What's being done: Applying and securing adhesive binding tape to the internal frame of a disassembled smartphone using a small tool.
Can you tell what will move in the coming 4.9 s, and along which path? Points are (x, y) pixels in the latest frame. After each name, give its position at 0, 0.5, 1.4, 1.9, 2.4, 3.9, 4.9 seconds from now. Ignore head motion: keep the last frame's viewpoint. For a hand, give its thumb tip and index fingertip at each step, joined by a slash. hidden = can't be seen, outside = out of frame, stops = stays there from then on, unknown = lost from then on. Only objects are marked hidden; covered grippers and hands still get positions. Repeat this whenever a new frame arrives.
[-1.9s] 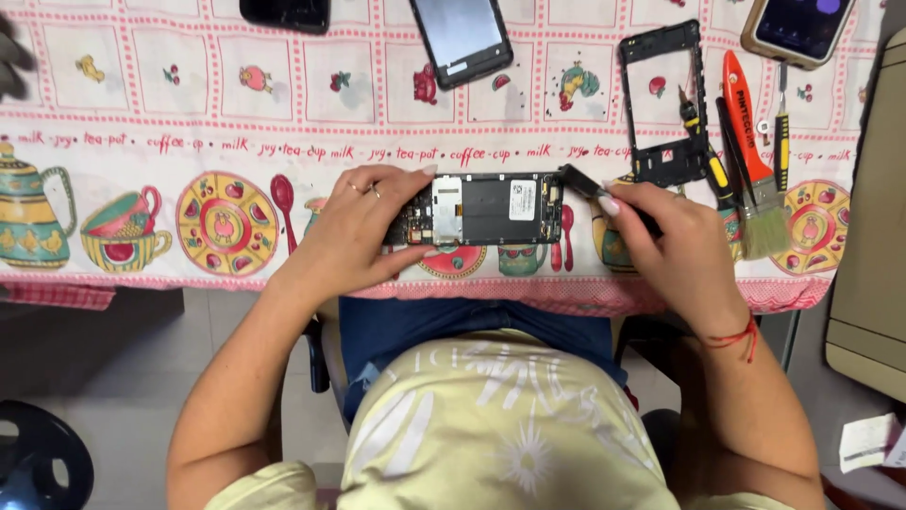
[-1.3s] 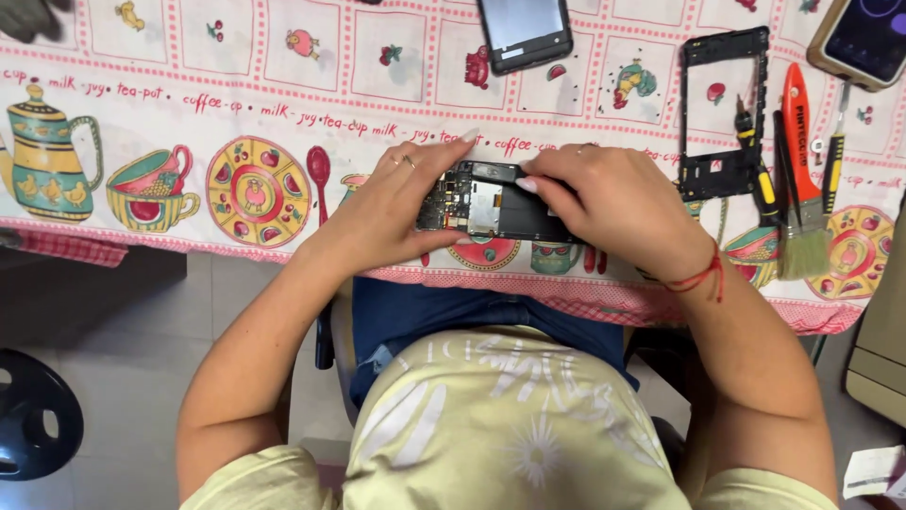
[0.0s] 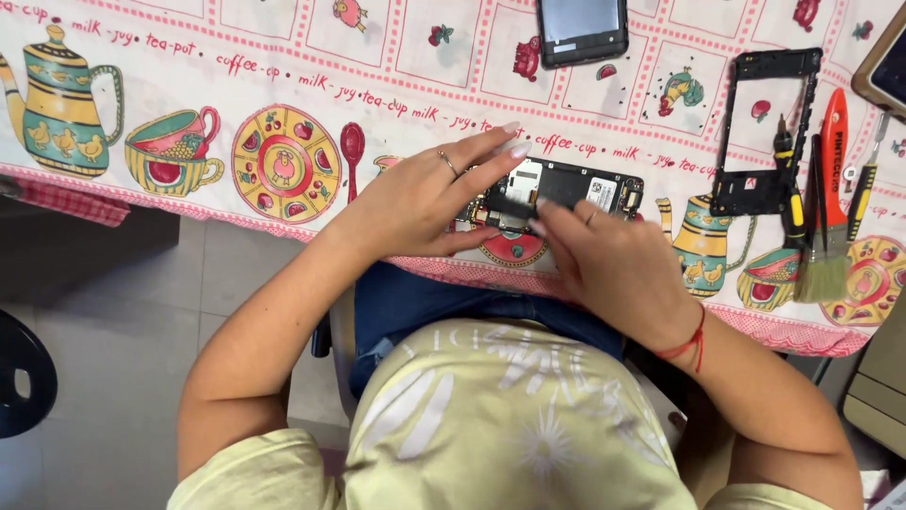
small black brush: (521, 211) (543, 176) (539, 247) (556, 238) (577, 230) (677, 198) (662, 198)
left hand: (498, 228)/(524, 155) (499, 229)/(523, 155) (503, 227)/(517, 173) (504, 228)/(508, 182) (505, 227)/(513, 190) stops
right hand: (548, 233)/(539, 218) (564, 195)/(558, 177) (566, 271)/(554, 262) (582, 261)/(564, 247) (597, 245)/(590, 241) (689, 212)/(687, 204) (673, 213)/(671, 202)

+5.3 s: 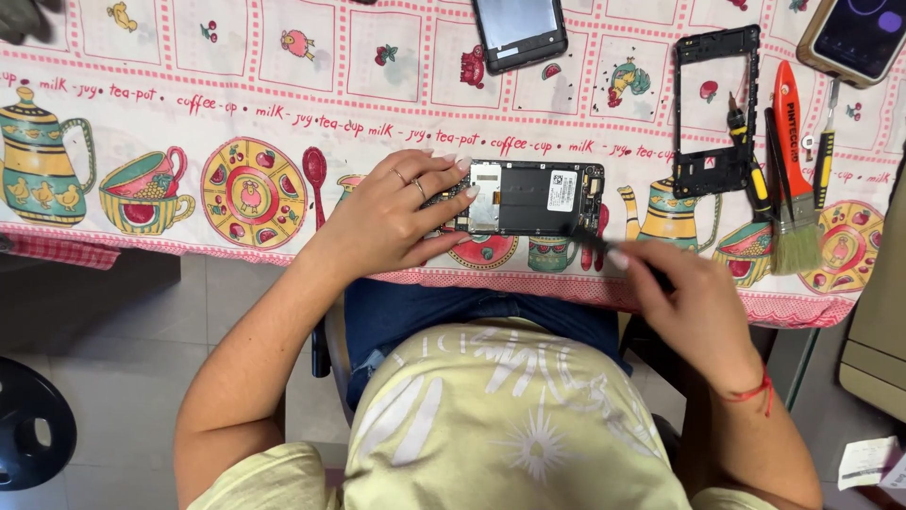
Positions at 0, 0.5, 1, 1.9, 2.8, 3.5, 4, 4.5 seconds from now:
small black brush: (606, 248) (624, 206) (615, 253) (482, 236) (470, 246) (452, 219) (431, 227) (446, 201)
left hand: (470, 235)/(471, 197) (472, 237)/(468, 200) (462, 233)/(473, 192) (452, 236)/(452, 147) (432, 238)/(408, 120) (426, 238)/(386, 123) (426, 235)/(385, 129) (425, 235)/(395, 133)
right hand: (626, 263)/(617, 253) (637, 217)/(631, 209) (634, 270)/(628, 256) (503, 252)/(500, 243) (491, 256)/(483, 245) (471, 223)/(465, 218) (451, 238)/(452, 232) (465, 213)/(464, 204)

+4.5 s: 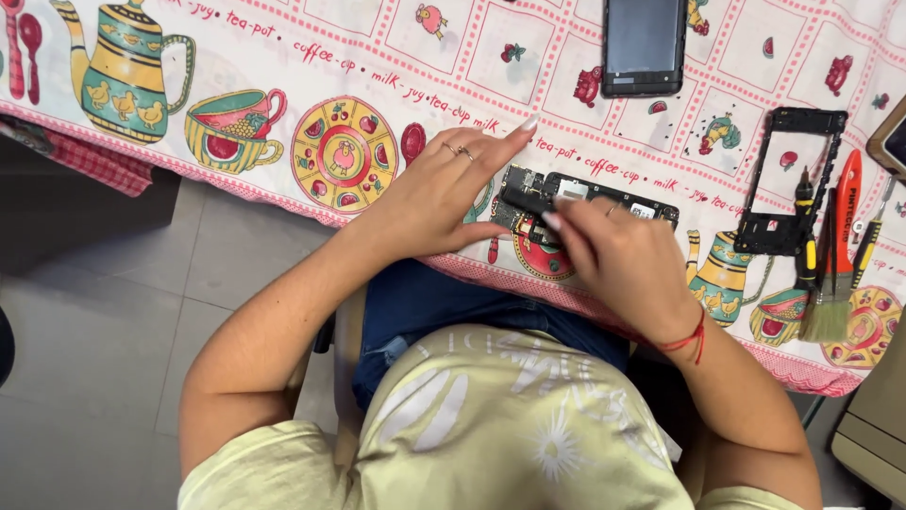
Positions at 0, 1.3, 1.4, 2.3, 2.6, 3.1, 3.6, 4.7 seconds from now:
small black brush: (538, 207) (656, 272) (661, 274) (668, 279) (660, 267) (654, 263) stops
small phone circuit board: (515, 191) (533, 204) (543, 207) (533, 205) (528, 203) (532, 205) (555, 211) (570, 215)
left hand: (510, 235)/(529, 132) (529, 236)/(563, 166) (542, 241)/(575, 173) (521, 244)/(568, 150) (517, 239)/(562, 147) (530, 243)/(569, 157) (547, 249)/(586, 167) (557, 248)/(594, 165)
right hand: (556, 223)/(555, 214) (679, 284)/(663, 273) (679, 285)/(663, 275) (686, 291)/(669, 281) (673, 276)/(665, 261) (687, 298)/(667, 260) stops

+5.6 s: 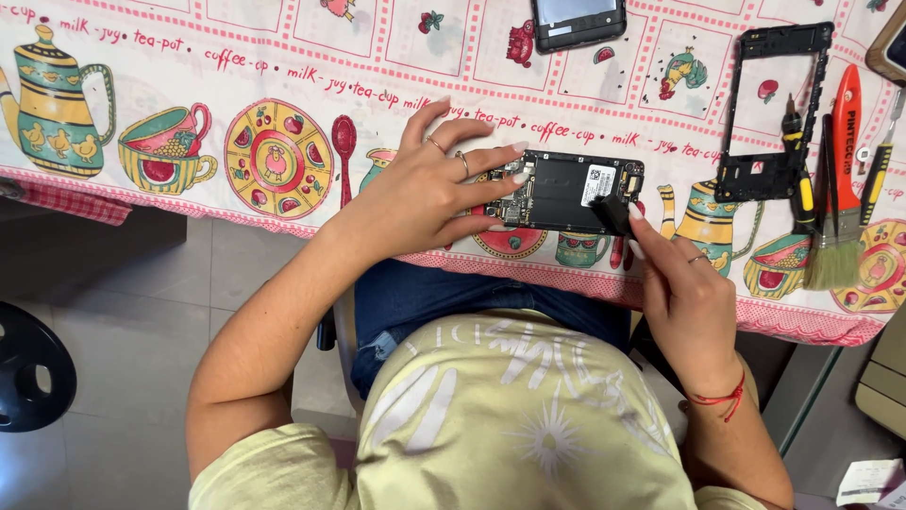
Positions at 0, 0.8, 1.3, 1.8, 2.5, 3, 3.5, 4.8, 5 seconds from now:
small black brush: (623, 227) (621, 227) (621, 228) (621, 228) (657, 215) (644, 214) (636, 212) (567, 174) (547, 168)
left hand: (499, 223)/(515, 186) (503, 218)/(515, 187) (502, 225)/(513, 163) (503, 225)/(503, 160) (498, 232)/(504, 153) (499, 292)/(518, 214) (502, 294)/(513, 212) (513, 298)/(513, 206) (512, 298)/(514, 208)
right hand: (661, 259)/(636, 223) (662, 260)/(636, 222) (658, 264)/(635, 223) (659, 260)/(636, 221) (670, 239)/(670, 208) (659, 236)/(656, 206) (651, 238)/(650, 208) (595, 194)/(570, 159) (580, 193)/(557, 156)

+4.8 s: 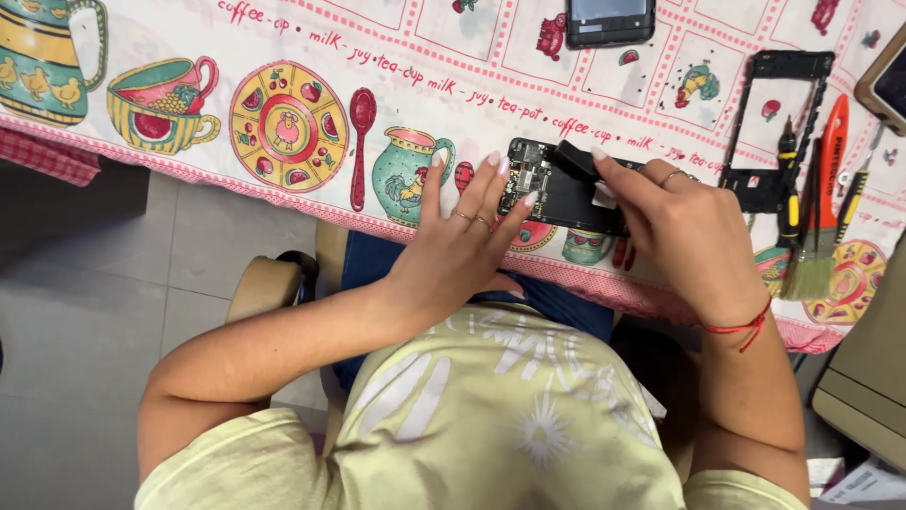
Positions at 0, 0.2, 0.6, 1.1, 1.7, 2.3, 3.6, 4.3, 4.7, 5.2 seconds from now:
small black brush: (587, 170) (568, 163) (546, 165) (510, 182) (517, 189) (542, 169) (571, 160) (541, 214) (535, 208) (567, 195)
left hand: (519, 290)/(530, 198) (518, 291)/(531, 200) (515, 299)/(535, 195) (510, 293)/(536, 197) (504, 289)/(531, 201) (504, 289)/(535, 199) (498, 296)/(543, 193) (512, 272)/(507, 144) (507, 278)/(512, 135) (506, 272)/(541, 184)
right hand: (614, 192)/(592, 155) (599, 190)/(580, 151) (583, 194)/(559, 156) (563, 203)/(525, 173) (570, 206)/(536, 178) (578, 194)/(556, 162) (599, 183)/(586, 150) (582, 240)/(554, 207) (575, 234)/(549, 204) (593, 215)/(579, 189)

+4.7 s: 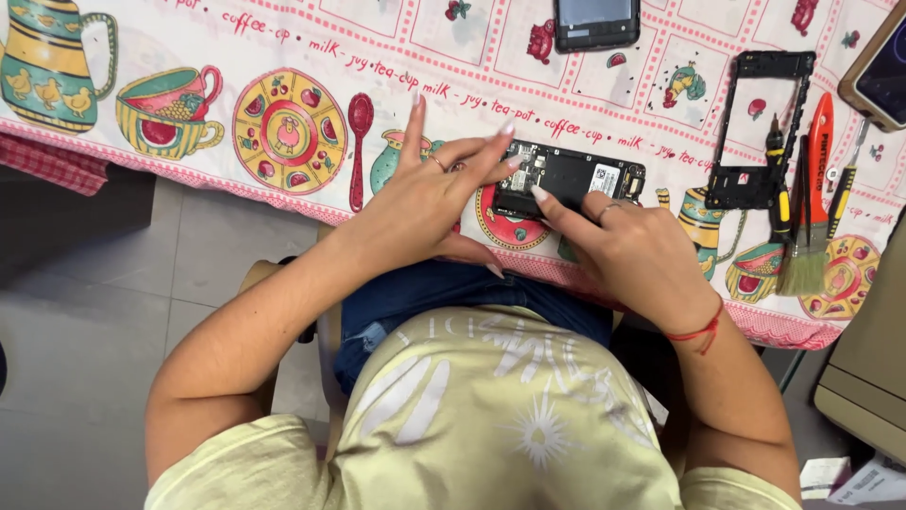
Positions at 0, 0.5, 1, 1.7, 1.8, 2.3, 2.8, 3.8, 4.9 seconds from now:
small black brush: (529, 205) (560, 192) (565, 213) (647, 244) (645, 225) (649, 197) (654, 158) (569, 184) (621, 218)
left hand: (502, 273)/(505, 130) (502, 268)/(534, 180) (505, 261)/(530, 195) (511, 262)/(531, 193) (512, 268)/(528, 194) (498, 269)/(531, 192) (498, 268)/(527, 195) (493, 211)/(528, 192) (489, 205)/(534, 189)
right hand: (569, 231)/(543, 200) (586, 211)/(572, 186) (583, 246)/(577, 208) (666, 272)/(663, 246) (661, 253)/(660, 226) (661, 226)/(662, 196) (661, 184)/(671, 162) (581, 210)/(581, 181) (634, 252)/(631, 227)

